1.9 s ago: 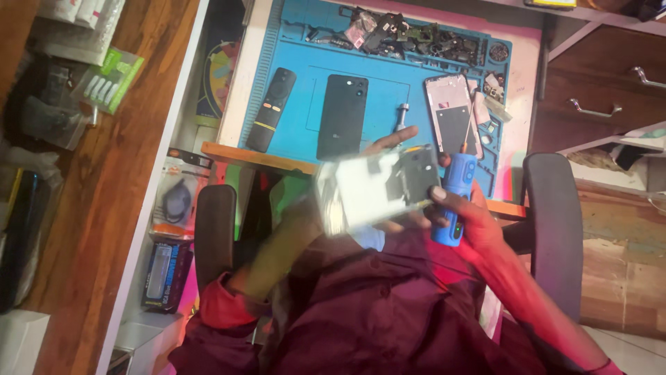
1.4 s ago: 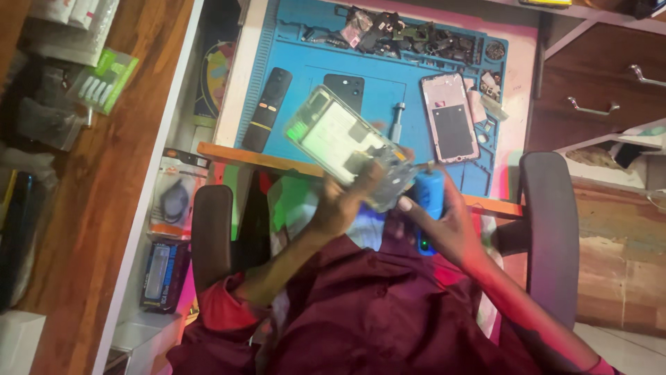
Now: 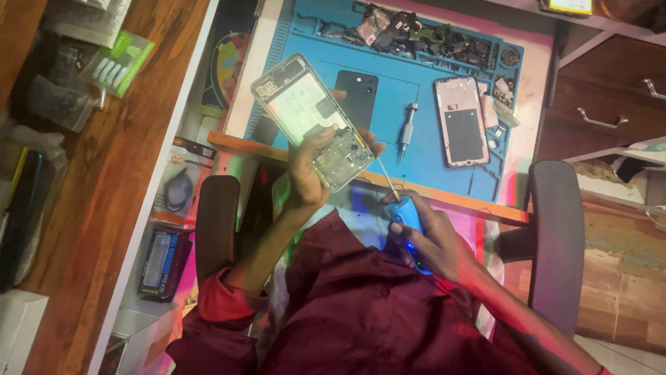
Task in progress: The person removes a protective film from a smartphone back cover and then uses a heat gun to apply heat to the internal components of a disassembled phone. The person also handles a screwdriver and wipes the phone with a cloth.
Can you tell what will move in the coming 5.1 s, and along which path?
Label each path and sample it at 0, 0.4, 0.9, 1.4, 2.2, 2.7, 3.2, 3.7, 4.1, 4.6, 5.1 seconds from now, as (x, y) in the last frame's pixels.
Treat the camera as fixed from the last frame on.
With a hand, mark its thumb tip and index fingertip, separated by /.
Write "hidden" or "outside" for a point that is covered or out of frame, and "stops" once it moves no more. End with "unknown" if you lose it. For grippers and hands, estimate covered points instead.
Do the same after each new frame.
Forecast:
disassembled phone with exposed battery: (313, 122) (328, 127) (328, 127) (321, 129) (328, 128) (345, 135) (346, 136) (352, 137) (325, 121) (335, 128) (337, 130)
left hand: (326, 130)/(342, 97) (343, 138)/(359, 104) (343, 138)/(357, 104) (332, 131)/(350, 102) (327, 127)/(359, 105) (353, 140)/(374, 114) (353, 138)/(378, 113) (352, 135)/(382, 115) (331, 123)/(354, 97) (341, 130)/(364, 104) (345, 130)/(365, 106)
right hand: (393, 227)/(384, 205) (392, 226)/(384, 201) (390, 222)/(385, 204) (391, 226)/(386, 205) (392, 226)/(386, 204) (394, 223)/(389, 197) (397, 224)/(394, 197) (397, 229)/(395, 205) (401, 226)/(399, 201) (398, 223)/(393, 198) (403, 223)/(396, 196)

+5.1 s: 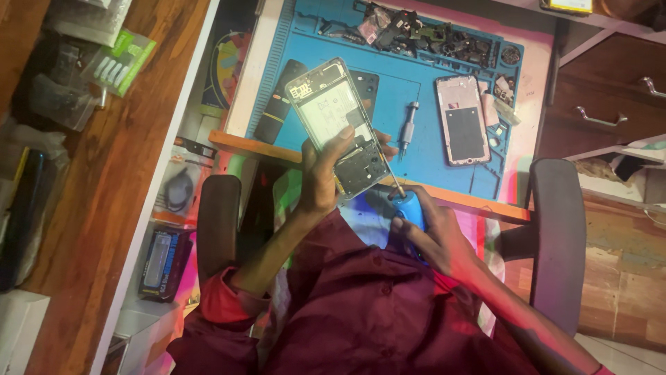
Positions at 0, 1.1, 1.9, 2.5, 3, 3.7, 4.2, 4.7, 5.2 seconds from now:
disassembled phone with exposed battery: (337, 129) (339, 129) (341, 132) (391, 162) (365, 142) (311, 124) (306, 127) (327, 130) (354, 143)
blue electric rotary tool: (410, 223) (410, 223) (422, 218) (450, 207) (559, 180) (408, 239) (407, 237) (414, 227) (412, 225)
left hand: (345, 129)/(365, 105) (362, 139)/(366, 104) (362, 139)/(367, 105) (395, 160)/(418, 146) (362, 134)/(398, 123) (321, 125)/(334, 95) (314, 124)/(325, 96) (334, 123)/(351, 103) (343, 120)/(378, 118)
right hand: (403, 222)/(396, 196) (398, 219)/(395, 195) (406, 212)/(403, 191) (426, 192)/(438, 171) (582, 165)/(576, 139) (392, 233)/(378, 204) (391, 227)/(382, 206) (397, 223)/(392, 194) (397, 221)/(391, 195)

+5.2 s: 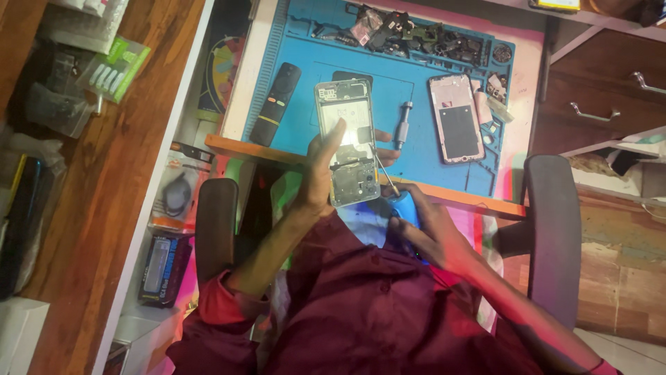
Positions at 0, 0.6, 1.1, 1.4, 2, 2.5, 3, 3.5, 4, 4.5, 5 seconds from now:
disassembled phone with exposed battery: (348, 143) (354, 147) (360, 151) (363, 152) (367, 156) (370, 160) (370, 159) (373, 160) (377, 163) (378, 165) (376, 177)
blue electric rotary tool: (408, 223) (409, 221) (413, 219) (415, 218) (416, 215) (427, 211) (419, 215) (421, 212) (423, 211) (427, 208) (440, 198)
left hand: (335, 121)/(371, 117) (327, 121)/(376, 120) (337, 126)/(383, 123) (338, 127)/(387, 125) (344, 131)/(392, 130) (348, 133)/(396, 134) (375, 150)/(396, 141) (378, 150)/(398, 139) (382, 156)/(401, 143) (384, 159)/(401, 148) (382, 165)/(403, 148)
right hand: (393, 219)/(387, 193) (402, 217)/(392, 191) (404, 214)/(396, 189) (403, 212)/(398, 191) (406, 211)/(400, 188) (413, 204)/(412, 177) (407, 208)/(406, 185) (408, 205)/(411, 179) (411, 203)/(415, 175) (415, 201)/(417, 173) (429, 197)/(431, 164)

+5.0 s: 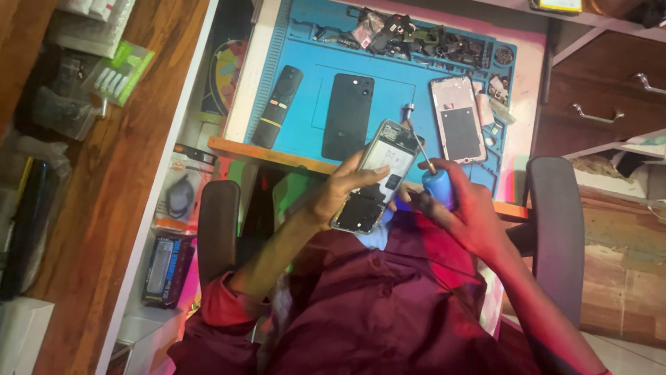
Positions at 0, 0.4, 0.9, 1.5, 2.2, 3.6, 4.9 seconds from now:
disassembled phone with exposed battery: (376, 177) (368, 171) (368, 179) (361, 184) (362, 182) (380, 194) (399, 178)
blue electric rotary tool: (440, 198) (439, 198) (447, 199) (430, 204) (428, 204) (422, 236) hidden
left hand: (381, 165)/(402, 148) (366, 147)/(396, 126) (365, 145)/(400, 127) (375, 154)/(399, 131) (373, 149)/(395, 125) (409, 178)/(422, 174) (386, 160)/(394, 149)
right hand: (429, 197)/(431, 164) (426, 201)/(429, 169) (434, 200)/(432, 170) (418, 208)/(419, 179) (416, 206)/(416, 179) (422, 202)/(400, 193) (440, 219)/(438, 205)

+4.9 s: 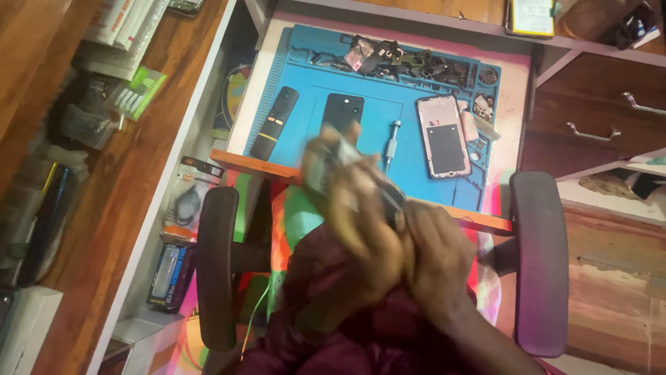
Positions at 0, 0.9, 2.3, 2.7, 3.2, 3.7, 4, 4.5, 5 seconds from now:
disassembled phone with exposed battery: (349, 179) (362, 225) (311, 151) (302, 121) (380, 121) (340, 131) (345, 138) (343, 139) (353, 146)
phone display panel with silver and black back: (443, 136) (443, 136) (443, 136) (443, 136) (443, 136) (443, 136) (444, 136) (438, 122) (404, 135)
left hand: (335, 163)/(346, 154) (402, 209)/(404, 202) (242, 122)/(290, 87) (233, 108)/(265, 77) (322, 117)/(354, 97) (336, 128)/(348, 107) (341, 132)/(352, 113) (341, 133)/(350, 115) (353, 154)/(356, 141)
right hand: (403, 223)/(401, 210) (457, 206)/(458, 196) unknown

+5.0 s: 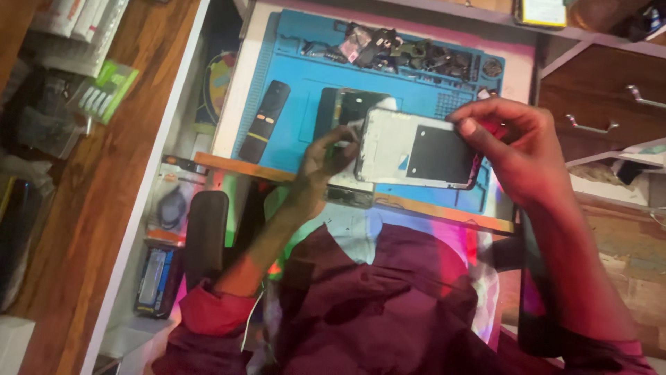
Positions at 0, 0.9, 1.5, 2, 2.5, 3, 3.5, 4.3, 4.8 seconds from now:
disassembled phone with exposed battery: (352, 146) (340, 137) (357, 155) (358, 152) (356, 148) (355, 146) (357, 152) stops
phone display panel with silver and black back: (418, 150) (419, 153) (467, 84) outside outside (546, 8) (546, 8) (546, 8) hidden
stained white cloth: (383, 104) (342, 149) (365, 167) (372, 168) (372, 160) (377, 162) (394, 162) (452, 86) (452, 86)
left hand: (352, 156)/(354, 140) (337, 146)/(342, 137) (352, 156)/(370, 156) (356, 163)/(376, 154) (362, 160)/(367, 156) (362, 160)/(367, 154) (362, 167)/(367, 166) (368, 164)/(371, 160) (365, 162)/(373, 151)
right hand: (464, 127)/(457, 123) (458, 130)/(450, 125) (480, 118)/(470, 109) (586, 0)/outside outside (411, 152)/(413, 108) (413, 153)/(404, 143) (389, 166)/(380, 152) (409, 150)/(408, 141)

